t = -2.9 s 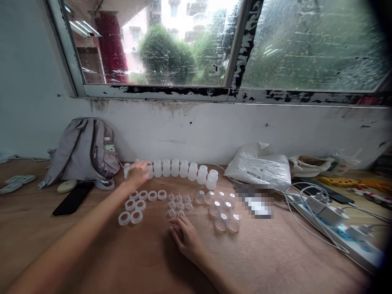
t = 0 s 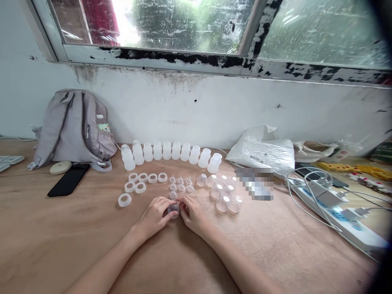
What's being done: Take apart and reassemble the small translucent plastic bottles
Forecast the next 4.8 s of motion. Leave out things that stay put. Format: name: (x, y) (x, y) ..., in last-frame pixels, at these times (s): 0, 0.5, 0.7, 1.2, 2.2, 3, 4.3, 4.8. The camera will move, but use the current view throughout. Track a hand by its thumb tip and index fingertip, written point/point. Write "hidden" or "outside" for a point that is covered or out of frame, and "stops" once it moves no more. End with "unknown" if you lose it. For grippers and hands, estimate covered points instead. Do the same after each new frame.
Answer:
translucent plastic bottle: (148, 153) (148, 153) (148, 153) (148, 153) (148, 153) (148, 153) (153, 161) (162, 202)
white screw ring: (173, 209) (174, 208) (176, 207) (178, 207) (178, 208) (163, 204) (178, 193) (178, 192)
clear silicone nipple: (175, 208) (174, 210) (176, 210) (177, 209) (178, 209) (169, 204) (182, 196) (182, 196)
left hand: (176, 214)/(178, 206) (172, 201)/(173, 205) (170, 199)/(173, 197) (175, 212)/(177, 207) (174, 213)/(176, 210) (170, 199)/(172, 199) (149, 166)/(148, 163) (167, 206)/(161, 188)
right hand: (183, 208)/(176, 203) (180, 212)/(174, 205) (180, 208)/(182, 208) (180, 208)/(183, 209) (180, 210)/(177, 202) (175, 208)/(173, 211) (185, 197)/(183, 201) (185, 196)/(182, 199)

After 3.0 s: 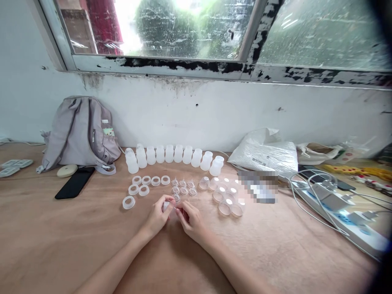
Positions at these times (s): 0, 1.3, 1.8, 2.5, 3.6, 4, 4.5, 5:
translucent plastic bottle: (151, 155) (157, 164) (166, 204) (166, 201) (167, 206) (169, 214) (172, 214) (170, 210)
white screw ring: (167, 206) (180, 195) (181, 195) (177, 201) (178, 206) (183, 207) (184, 206) (181, 204)
clear silicone nipple: (172, 206) (185, 198) (185, 198) (183, 202) (185, 206) (188, 204) (190, 203) (187, 201)
left hand: (173, 201)/(175, 201) (153, 168)/(152, 166) (171, 208)/(164, 190) (159, 205)/(167, 194) (162, 210)/(170, 199) (173, 218)/(176, 206) (176, 220)/(176, 203) (172, 216)/(172, 200)
right hand: (178, 210)/(176, 213) (188, 199)/(186, 204) (188, 199)/(185, 201) (186, 202)/(184, 202) (189, 200)/(191, 213) (191, 201)/(189, 204) (185, 208)/(181, 198) (203, 191)/(205, 176)

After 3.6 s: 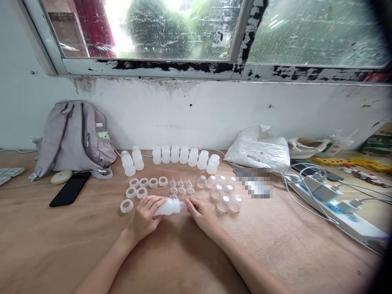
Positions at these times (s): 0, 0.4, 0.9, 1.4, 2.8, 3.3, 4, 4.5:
translucent plastic bottle: (165, 207) (167, 215) (170, 215) (168, 211) (168, 224) (175, 229) (172, 210) (173, 213)
white screw ring: (176, 207) (181, 207) (182, 206) (179, 204) (184, 220) (189, 224) (172, 200) (173, 203)
clear silicone nipple: (183, 206) (186, 204) (187, 203) (184, 201) (191, 219) (183, 207) (173, 194) (173, 197)
clear dome cap: (202, 182) (202, 182) (202, 182) (200, 182) (192, 219) (195, 221) (173, 194) (173, 199)
left hand: (161, 211)/(167, 200) (171, 219)/(174, 207) (174, 220)/(174, 204) (170, 217)/(170, 201) (174, 235)/(177, 216) (178, 239)/(183, 217) (173, 220)/(172, 201) (172, 212)/(167, 191)
right hand: (186, 200)/(190, 212) (189, 201)/(187, 204) (182, 208)/(179, 199) (200, 190)/(201, 175) (194, 215)/(188, 213) (194, 214)/(191, 218) (185, 204)/(179, 198) (190, 196)/(187, 194)

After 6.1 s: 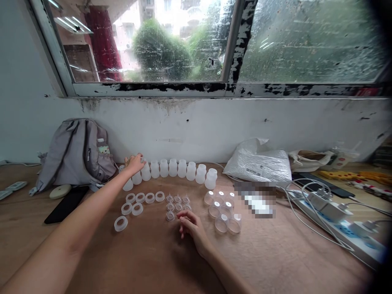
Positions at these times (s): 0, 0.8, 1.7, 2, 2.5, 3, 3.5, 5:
white screw ring: (121, 224) (120, 224) (167, 222) (166, 226) (167, 228) (171, 228) (175, 226) (164, 226)
clear silicone nipple: (170, 216) (169, 217) (169, 222) (167, 224) (168, 225) (170, 233) (175, 229) (171, 230)
left hand: (145, 161)/(143, 157) (122, 231)/(123, 223) (169, 229)/(170, 214) (169, 233)/(171, 218) (167, 221)/(170, 223) (166, 218)/(170, 218) (174, 233)/(176, 224) (160, 215)/(169, 220)
right hand: (180, 218)/(179, 217) (177, 228)/(170, 221) (181, 224)/(174, 223) (182, 220)/(176, 221) (180, 224)/(173, 220) (170, 231)/(172, 228) (178, 228)/(179, 228) (172, 228)/(171, 234)

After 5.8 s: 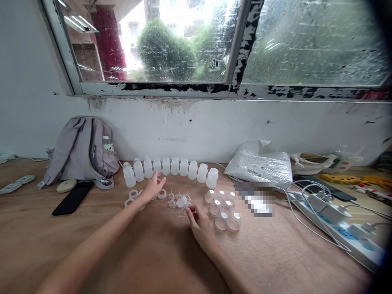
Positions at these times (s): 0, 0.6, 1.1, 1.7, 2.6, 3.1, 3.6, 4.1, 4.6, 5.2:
translucent plastic bottle: (157, 166) (156, 175) (160, 212) (163, 214) (162, 217) (163, 219) (163, 221) (168, 226) (166, 219) (161, 216)
white screw ring: (181, 202) (178, 206) (178, 207) (174, 213) (174, 216) (174, 218) (175, 214) (179, 219) (176, 212) (173, 211)
clear silicone nipple: (186, 206) (183, 209) (182, 210) (180, 213) (180, 216) (180, 217) (180, 211) (185, 215) (181, 208) (178, 208)
clear dome cap: (220, 224) (220, 224) (220, 224) (220, 224) (220, 224) (220, 224) (220, 224) (220, 224) (220, 224) (193, 204)
left hand: (165, 178)/(163, 175) (158, 174)/(157, 172) (163, 214)/(162, 203) (159, 218)/(163, 208) (157, 220)/(164, 210) (158, 222)/(166, 211) (167, 228)/(168, 213) (174, 237)/(175, 218) (168, 226)/(167, 207) (163, 223)/(163, 207)
right hand: (188, 210)/(186, 214) (186, 212)/(184, 216) (185, 212)/(183, 215) (185, 215)/(182, 215) (182, 216)/(183, 221) (184, 213)/(186, 226) (182, 217)/(178, 209) (179, 223)/(176, 210) (217, 211)/(221, 209) (198, 202)/(196, 199)

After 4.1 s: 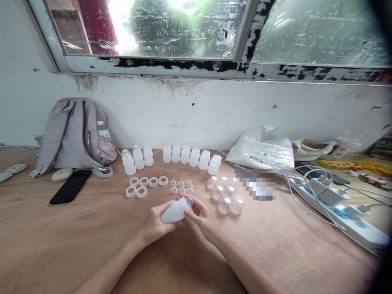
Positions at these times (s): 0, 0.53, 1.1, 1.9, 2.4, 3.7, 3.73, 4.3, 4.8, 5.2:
translucent plastic bottle: (173, 212) (170, 206) (165, 203) (168, 211) (170, 221) (182, 212) (182, 213) (180, 211) (177, 203) (157, 152)
white screw ring: (184, 205) (180, 198) (177, 197) (183, 205) (186, 217) (188, 209) (185, 209) (180, 200) (178, 189) (157, 142)
clear silicone nipple: (190, 202) (185, 195) (182, 195) (189, 203) (193, 216) hidden hidden (181, 193) hidden hidden
clear dome cap: (223, 208) (223, 208) (197, 191) (190, 203) (194, 216) (190, 208) (187, 208) (181, 194) (178, 183) (156, 138)
left hand: (179, 223)/(179, 204) (173, 212)/(170, 194) (168, 209)/(167, 194) (171, 218)/(172, 201) (173, 231)/(175, 210) (178, 223)/(179, 201) (179, 224)/(181, 203) (181, 225)/(175, 200) (183, 186)/(183, 178) (159, 142)/(158, 137)
right hand: (185, 209)/(180, 197) (221, 196)/(224, 195) (203, 188)/(200, 186) (195, 200)/(189, 197) (199, 210)/(191, 210) (184, 219)/(191, 200) (184, 220)/(189, 202) (187, 209)/(182, 201) (193, 198)/(187, 198) (193, 194)/(190, 195)

